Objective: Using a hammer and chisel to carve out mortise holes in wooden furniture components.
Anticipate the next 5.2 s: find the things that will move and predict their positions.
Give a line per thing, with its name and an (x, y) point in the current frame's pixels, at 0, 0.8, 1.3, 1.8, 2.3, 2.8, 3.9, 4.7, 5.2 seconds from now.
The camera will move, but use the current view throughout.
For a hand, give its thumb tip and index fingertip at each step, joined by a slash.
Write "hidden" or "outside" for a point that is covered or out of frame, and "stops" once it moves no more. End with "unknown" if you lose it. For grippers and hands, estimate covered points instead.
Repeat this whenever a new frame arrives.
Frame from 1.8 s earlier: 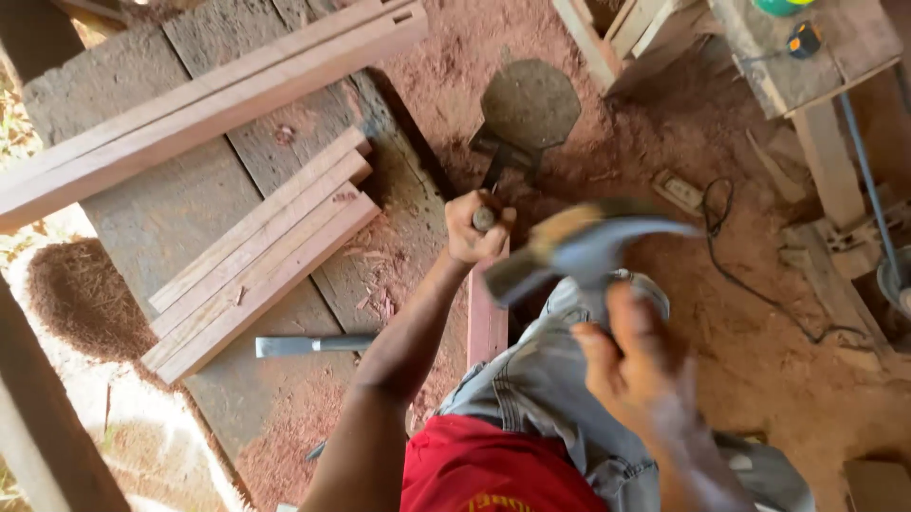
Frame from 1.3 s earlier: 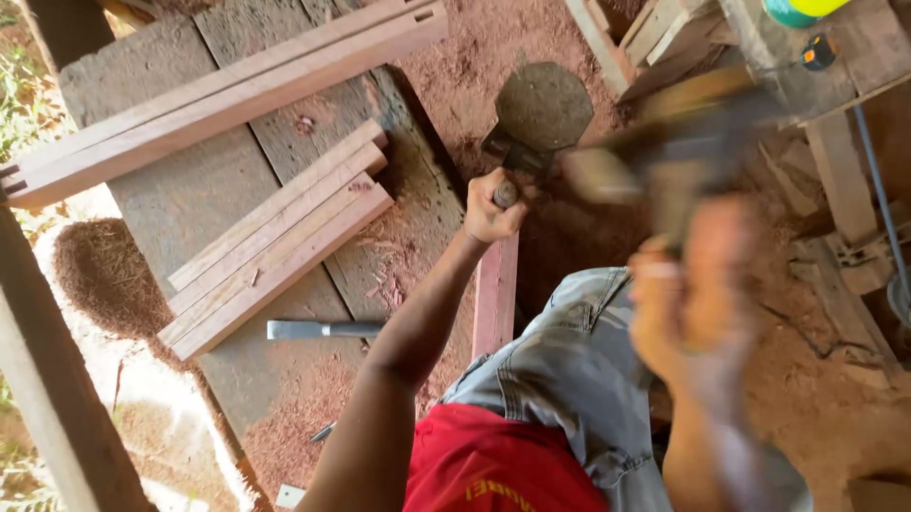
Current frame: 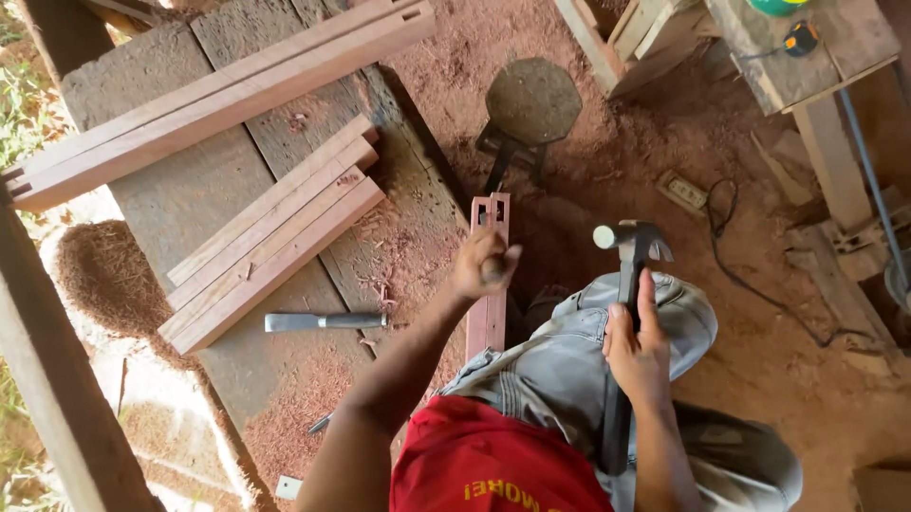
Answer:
steel claw hammer: (628, 296) (624, 296) (655, 264) (675, 230) (646, 207) (590, 264) (549, 236) (533, 216) (640, 255)
narrow chisel with wooden handle: (492, 266) (493, 133) (536, 175) (539, 170) (516, 173) (520, 253) (500, 198) (500, 187) (501, 182)
left hand: (516, 241)/(500, 249) (514, 138)/(494, 149) (537, 186)/(521, 187) (535, 179)/(517, 179) (522, 176)/(513, 177) (508, 216)/(505, 219) (522, 185)/(525, 170) (516, 182)/(505, 186) (512, 181)/(500, 196)
right hand: (613, 305)/(642, 267) (610, 310)/(642, 273) (629, 291)/(679, 247) (635, 257)/(681, 207) (623, 247)/(682, 196) (577, 280)/(600, 235) (547, 250)/(568, 202) (538, 234)/(558, 185) (624, 268)/(656, 234)

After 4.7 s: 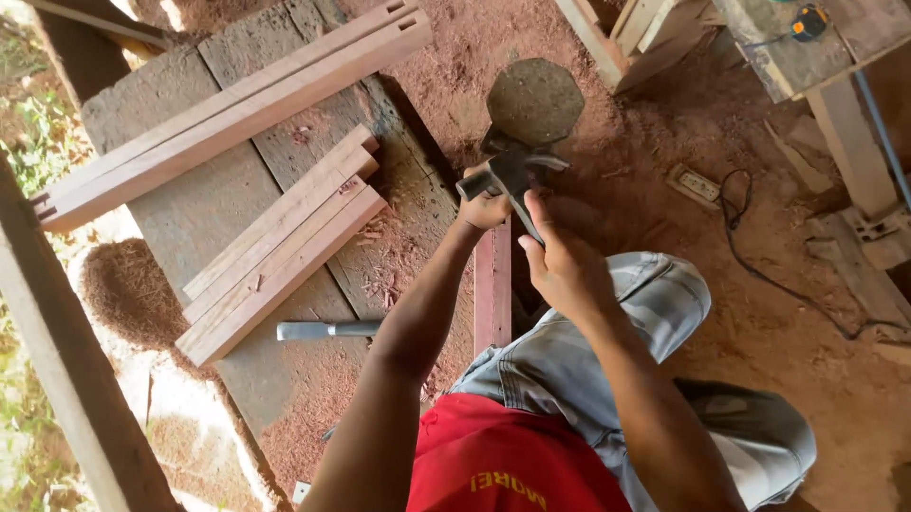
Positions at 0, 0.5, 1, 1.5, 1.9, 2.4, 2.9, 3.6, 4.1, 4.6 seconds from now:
steel claw hammer: (531, 225) (644, 261) (622, 264) (642, 287) (637, 294) (638, 295) (646, 295) (640, 293) (641, 293) (623, 284)
narrow chisel with wooden handle: (497, 196) (499, 191) (467, 142) (431, 210) (410, 287) (405, 308) stops
wide chisel with dark handle: (332, 329) (332, 329) (332, 329) (332, 329) (332, 329) (332, 329) (326, 330) (463, 173) (496, 175) (496, 191)
left hand: (517, 192)/(506, 196) (515, 191)/(503, 206) (478, 116)/(470, 135) (438, 218)/(441, 213) (433, 352)/(449, 346) (417, 347)/(439, 340) (364, 346)/(375, 320) (495, 183)/(483, 157) (531, 184)/(517, 182) (528, 200)/(513, 204)
right hand: (537, 242)/(555, 193) (628, 274)/(660, 239) (603, 277)/(633, 240) (622, 297)/(657, 260) (617, 303)/(651, 267) (618, 308)/(653, 271) (625, 304)/(662, 274) (618, 307)/(654, 271) (619, 307)/(654, 271) (603, 297)/(634, 259)

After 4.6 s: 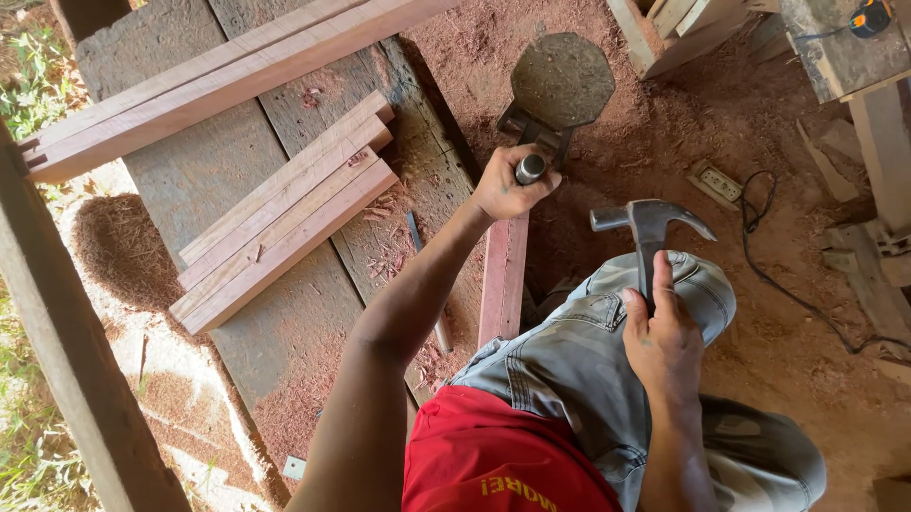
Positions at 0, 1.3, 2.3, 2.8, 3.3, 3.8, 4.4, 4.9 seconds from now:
steel claw hammer: (649, 277) (533, 246) (653, 260) (588, 229) (605, 248) (695, 256) (542, 262) (644, 249)
wide chisel with dark handle: (528, 172) (489, 220) (509, 169) (502, 178) (508, 182) (517, 159) (489, 211) (517, 177)
left hand: (553, 181)/(537, 184) (534, 215)/(541, 199) (532, 166)/(516, 171) (524, 174)/(526, 168) (525, 180)/(519, 170) (533, 158)/(523, 161) (526, 175)/(523, 172) (538, 180)/(517, 184)
right hand: (626, 290)/(664, 251) (536, 264)/(551, 218) (620, 319)/(655, 270) (576, 301)/(615, 251) (592, 301)/(625, 262) (660, 300)/(692, 267) (549, 302)/(576, 259) (621, 319)/(667, 267)

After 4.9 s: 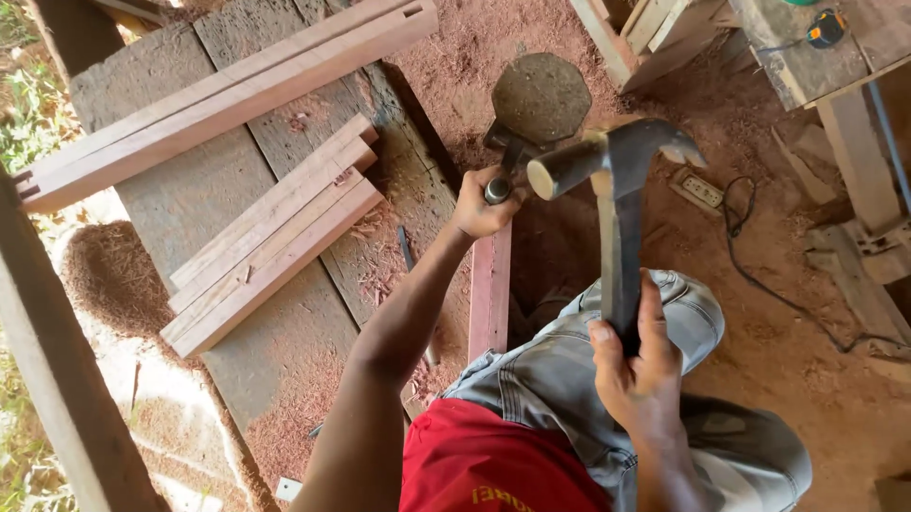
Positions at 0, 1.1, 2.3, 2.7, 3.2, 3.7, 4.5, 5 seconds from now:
steel claw hammer: (621, 256) (574, 286) (536, 249) (537, 241) (677, 289) (669, 293) (658, 258) (562, 236)
wide chisel with dark handle: (497, 191) (495, 227) (475, 204) (482, 201) (472, 180) (462, 172) (500, 197) (490, 188)
left hand: (520, 193)/(500, 197) (514, 226)/(506, 218) (515, 202)/(516, 195) (510, 203)/(515, 194) (503, 169)/(485, 173) (487, 168)/(477, 158) (521, 197)/(500, 202) (512, 199)/(514, 187)
right hand: (602, 325)/(643, 273) (576, 339)/(603, 299) (548, 307)/(578, 262) (540, 300)/(571, 252) (651, 340)/(690, 303) (651, 342)/(687, 309) (640, 322)/(683, 276) (566, 303)/(586, 255)

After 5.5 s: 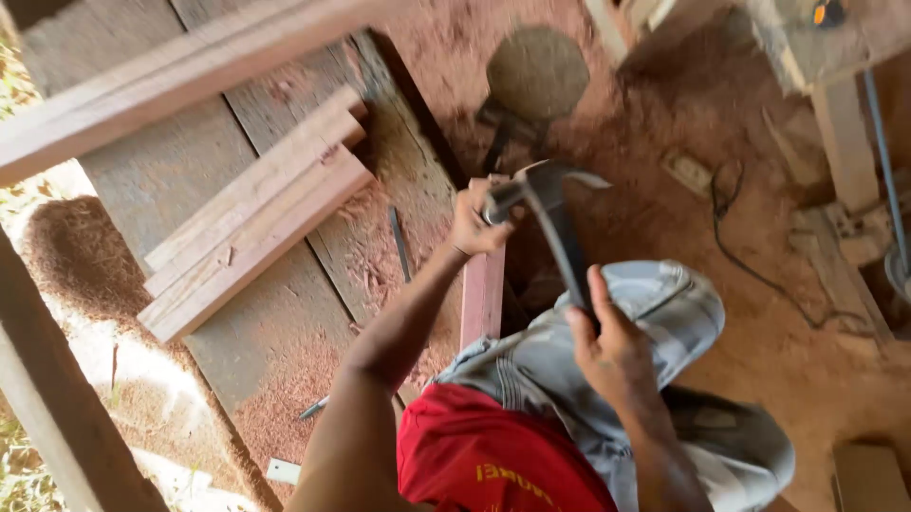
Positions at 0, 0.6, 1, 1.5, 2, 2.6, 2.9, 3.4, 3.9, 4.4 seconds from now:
steel claw hammer: (567, 256) (641, 297) (634, 294) (609, 273) (692, 288) (617, 291) (620, 293) (652, 278) (569, 258) (559, 261)
wide chisel with dark handle: (492, 213) (459, 196) (487, 200) (501, 212) (508, 212) (462, 191) (485, 196) (505, 206) (502, 201) (493, 200)
left hand: (512, 212)/(509, 203) (495, 194)/(478, 199) (519, 200)/(495, 207) (526, 213)/(502, 214) (529, 208)/(513, 211) (488, 185)/(475, 191) (514, 190)/(496, 197) (524, 206)/(510, 205) (521, 205)/(514, 207) (519, 206)/(518, 197)
right hand: (571, 322)/(594, 277) (623, 345)/(657, 308) (618, 344)/(654, 308) (590, 338)/(626, 297) (617, 340)/(655, 308) (603, 340)/(633, 303) (606, 343)/(639, 305) (626, 350)/(672, 302) (570, 329)/(600, 285) (560, 326)/(585, 282)

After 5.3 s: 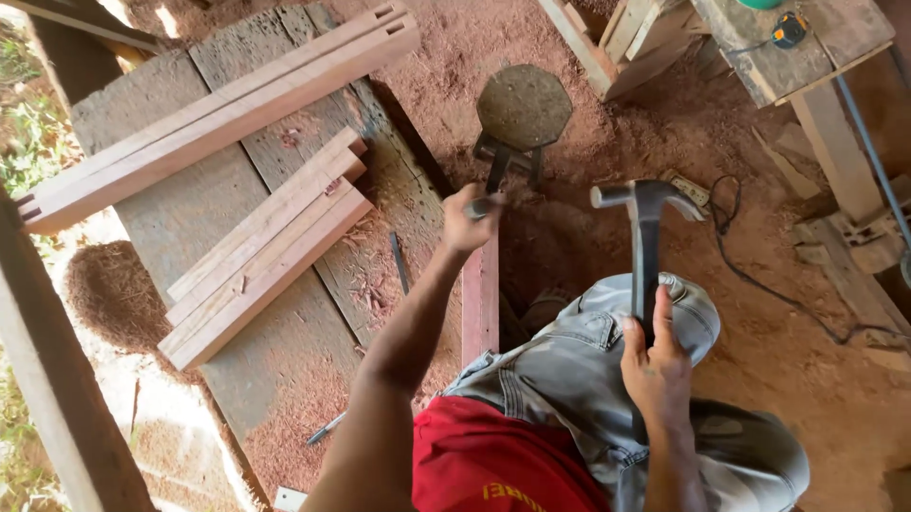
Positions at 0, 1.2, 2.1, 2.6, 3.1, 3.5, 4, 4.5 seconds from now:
steel claw hammer: (645, 277) (617, 281) (617, 281) (621, 278) (639, 274) (530, 251) (523, 251) (614, 267)
narrow chisel with wooden handle: (404, 284) (404, 284) (416, 177) (440, 167) (471, 196) (463, 209) (460, 204) (476, 143)
wide chisel with dark handle: (478, 209) (355, 346) (349, 341) stops
left hand: (495, 190)/(480, 200) (409, 367)/(423, 350) (439, 152)/(420, 137) (466, 156)/(456, 164) (494, 178)/(482, 187) (493, 191)/(490, 180) (494, 192)/(485, 188) (501, 141)/(487, 149)
right hand: (626, 320)/(662, 288) (608, 329)/(641, 290) (603, 325)/(638, 288) (605, 325)/(642, 289) (621, 332)/(662, 296) (542, 309)/(559, 267) (535, 305)/(551, 260) (602, 314)/(632, 278)

